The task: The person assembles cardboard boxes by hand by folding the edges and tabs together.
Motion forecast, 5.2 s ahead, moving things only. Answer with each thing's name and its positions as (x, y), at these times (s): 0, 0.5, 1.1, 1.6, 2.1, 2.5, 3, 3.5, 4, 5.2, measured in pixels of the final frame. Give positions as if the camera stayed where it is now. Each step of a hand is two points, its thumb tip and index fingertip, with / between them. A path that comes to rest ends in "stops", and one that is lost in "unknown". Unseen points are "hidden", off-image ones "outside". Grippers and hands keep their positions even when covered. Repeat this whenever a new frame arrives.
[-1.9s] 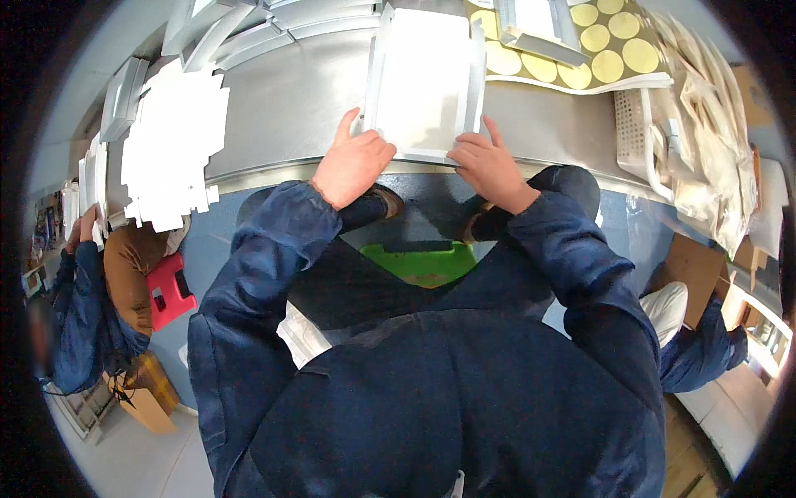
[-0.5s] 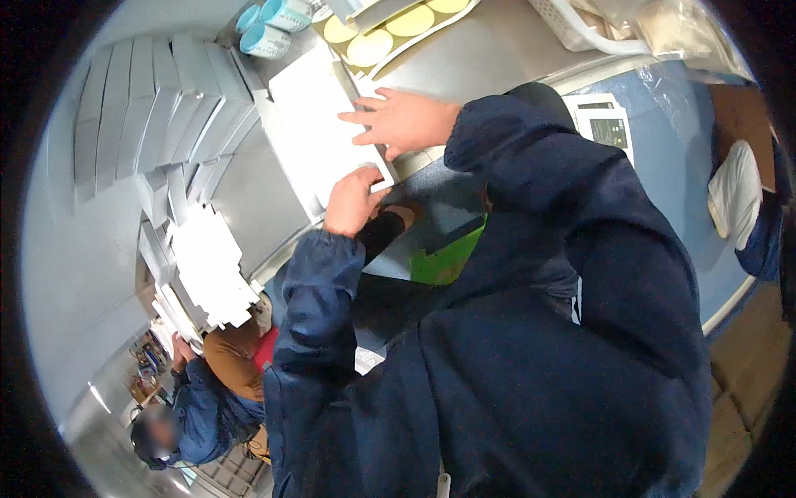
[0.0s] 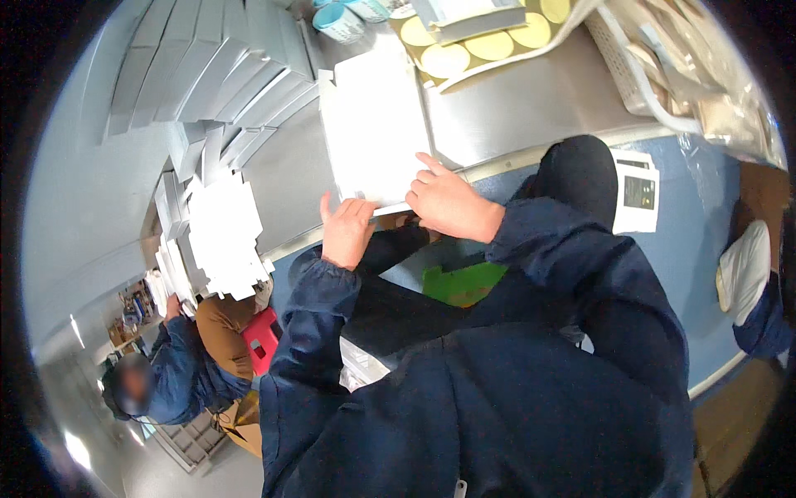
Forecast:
silver and white cardboard box: (376, 131) (386, 131) (386, 145) (414, 181) (395, 179) (398, 184) (399, 183) (398, 184) (391, 190) (392, 196)
left hand: (370, 225)/(374, 207) (370, 211)/(377, 201) (346, 160)/(339, 155) (375, 149)/(371, 123) (335, 159)/(310, 139) (337, 152)/(305, 137) (337, 155)/(309, 144) (323, 160)/(321, 143) (322, 157)/(324, 142) (336, 156)/(336, 136)
right hand: (424, 215)/(417, 201) (429, 201)/(434, 203) (417, 172)/(413, 148) (420, 134)/(424, 127) (402, 142)/(412, 127) (372, 119)/(374, 103) (362, 117)/(362, 114) (372, 108)/(357, 97) (374, 107)/(363, 108) (371, 113)/(365, 107)

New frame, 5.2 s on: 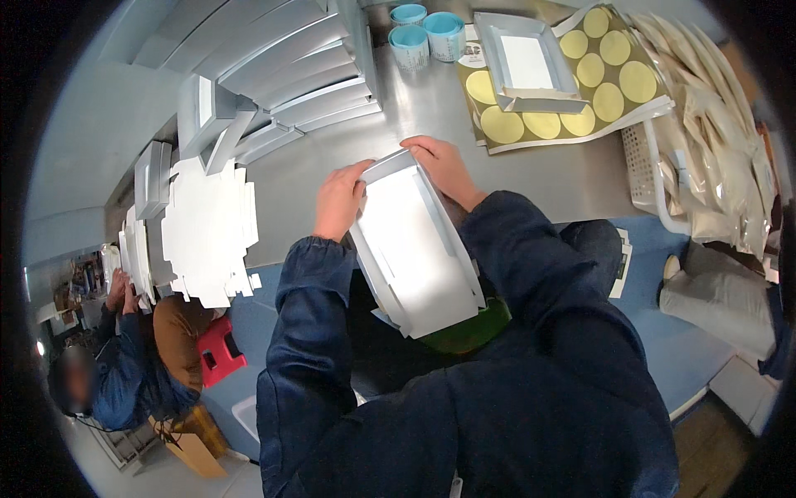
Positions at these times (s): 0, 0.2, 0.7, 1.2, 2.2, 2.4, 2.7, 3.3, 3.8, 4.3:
left hand: (362, 183)/(369, 162) (362, 184)/(369, 165) (363, 178)/(361, 175) (354, 172)/(352, 172) (354, 167)/(352, 168) (353, 172)/(353, 169) (349, 178)/(338, 172) (363, 195)/(349, 182) (352, 190)/(330, 181) (372, 290)/(384, 279)
right hand: (413, 151)/(406, 142) (412, 148)/(403, 148) (402, 157)/(402, 157) (411, 151)/(410, 152) (405, 148)/(405, 148) (404, 154)/(404, 151) (380, 158)/(378, 157) (362, 172)/(359, 169) (403, 168)/(380, 157) (466, 257)/(445, 252)

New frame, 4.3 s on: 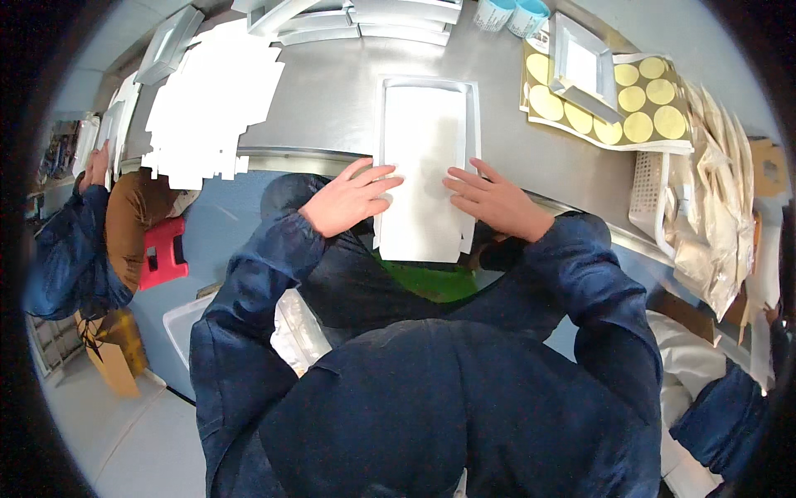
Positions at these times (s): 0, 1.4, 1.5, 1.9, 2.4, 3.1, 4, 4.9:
silver and white cardboard box: (427, 156) (434, 133) (435, 133) (434, 134) (434, 143) (430, 128) (442, 130) (445, 129)
left hand: (371, 205)/(387, 199) (413, 172)/(409, 178) (417, 171)/(413, 177) (414, 177)/(414, 178) (355, 198)/(368, 182) (373, 176)/(369, 160) (388, 193)/(396, 167) (391, 193)/(410, 167)
right hand: (476, 202)/(459, 190) (461, 166)/(469, 166) (457, 166)/(466, 166) (461, 177)/(464, 174) (512, 206)/(499, 189) (470, 194)/(482, 165) (490, 195)/(483, 182) (490, 197)/(486, 161)

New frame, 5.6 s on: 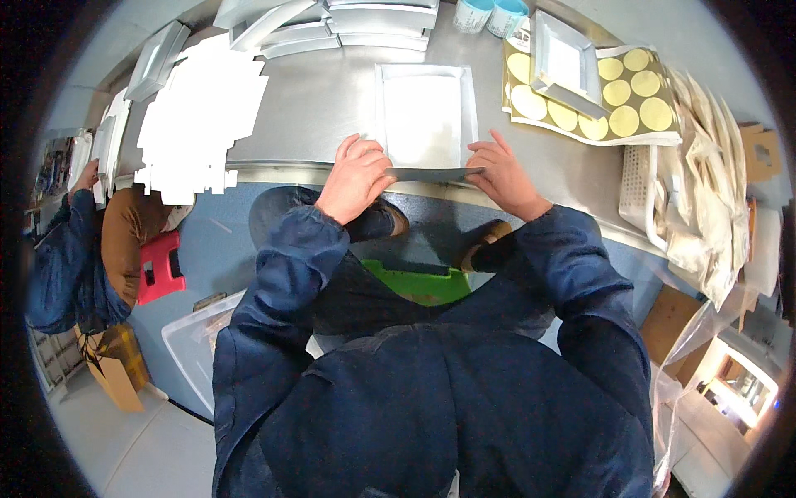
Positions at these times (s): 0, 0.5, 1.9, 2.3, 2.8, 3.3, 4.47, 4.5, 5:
silver and white cardboard box: (427, 122) (425, 118) (428, 115) (431, 117) (429, 112) (433, 112) (435, 138) stops
left hand: (385, 181)/(391, 167) (393, 156)/(385, 132) (386, 175)/(398, 161) (400, 180)/(411, 170) (398, 186)/(402, 176) (394, 169)/(399, 169) (411, 76)/(408, 71) (409, 75)/(407, 72) (413, 75)/(417, 55)
right hand: (472, 179)/(469, 169) (460, 164)/(471, 123) (459, 179)/(457, 168) (451, 176)/(447, 171) (452, 182)/(457, 184) (461, 181)/(466, 173) (430, 73)/(430, 71) (436, 73)/(436, 71) (453, 81)/(452, 80)

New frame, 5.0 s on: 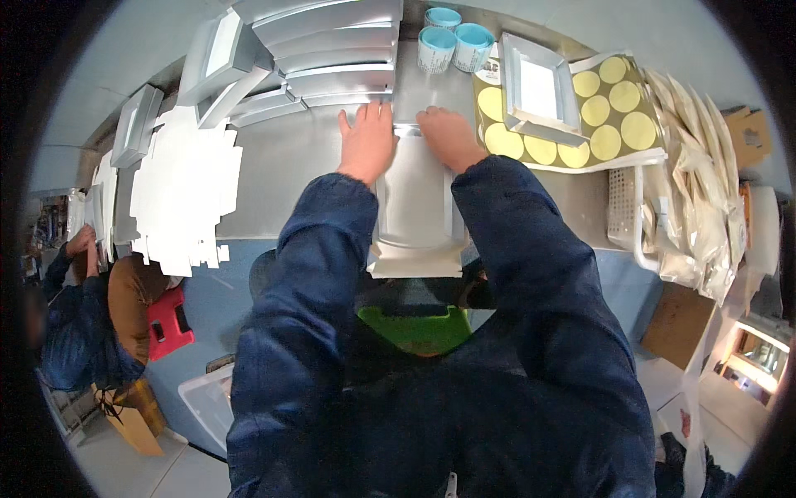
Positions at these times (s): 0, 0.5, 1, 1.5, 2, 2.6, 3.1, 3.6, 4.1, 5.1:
silver and white cardboard box: (417, 195) (420, 186) (434, 186) (432, 186) (434, 191) (435, 186) (436, 190) (437, 185) (432, 182) (435, 178)
left hand: (384, 129)/(386, 107) (372, 247)/(386, 235) (389, 251)/(383, 233) (390, 241)/(388, 225) (375, 249)/(385, 240) (403, 242)/(402, 238) (400, 218)/(396, 209) (404, 264)/(420, 245) (400, 242)/(408, 234) (400, 230)/(403, 229)
right hand: (427, 127)/(426, 125) (439, 126)/(431, 113) (460, 264)/(444, 231) (456, 258)/(456, 225) (464, 262)/(463, 254) (458, 251)/(465, 244) (463, 240)/(474, 215) (460, 255)/(451, 236) (459, 240)/(457, 232) (461, 190)/(478, 168)

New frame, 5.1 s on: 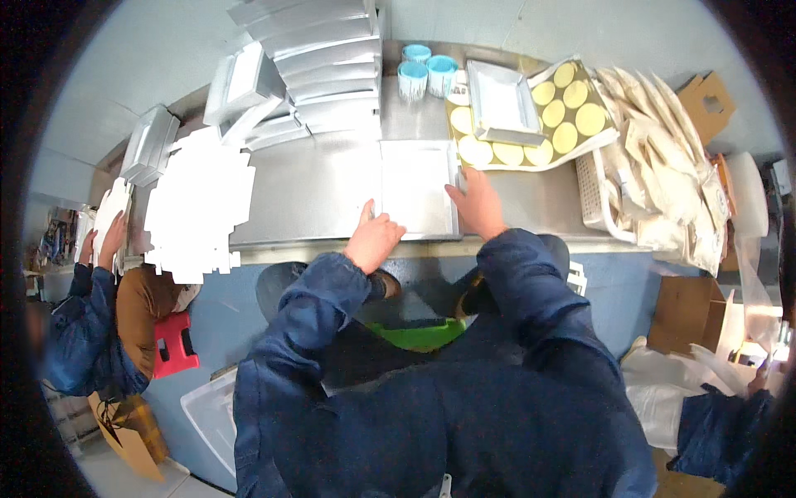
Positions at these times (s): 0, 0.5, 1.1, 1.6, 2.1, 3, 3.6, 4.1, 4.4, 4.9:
left hand: (391, 236)/(395, 236) (387, 165)/(377, 140) (383, 257)/(398, 232) (394, 247)/(386, 204) (390, 248)/(385, 205) (402, 244)/(402, 239) (416, 238)/(420, 224) (420, 234)/(417, 226) (395, 233)/(396, 224) (400, 239)/(398, 227)
right hand: (441, 195)/(454, 176) (450, 175)/(452, 176) (452, 173)/(454, 175) (455, 246)/(449, 221) (451, 238)/(441, 213) (450, 246)/(446, 232) (446, 232)/(442, 222) stops

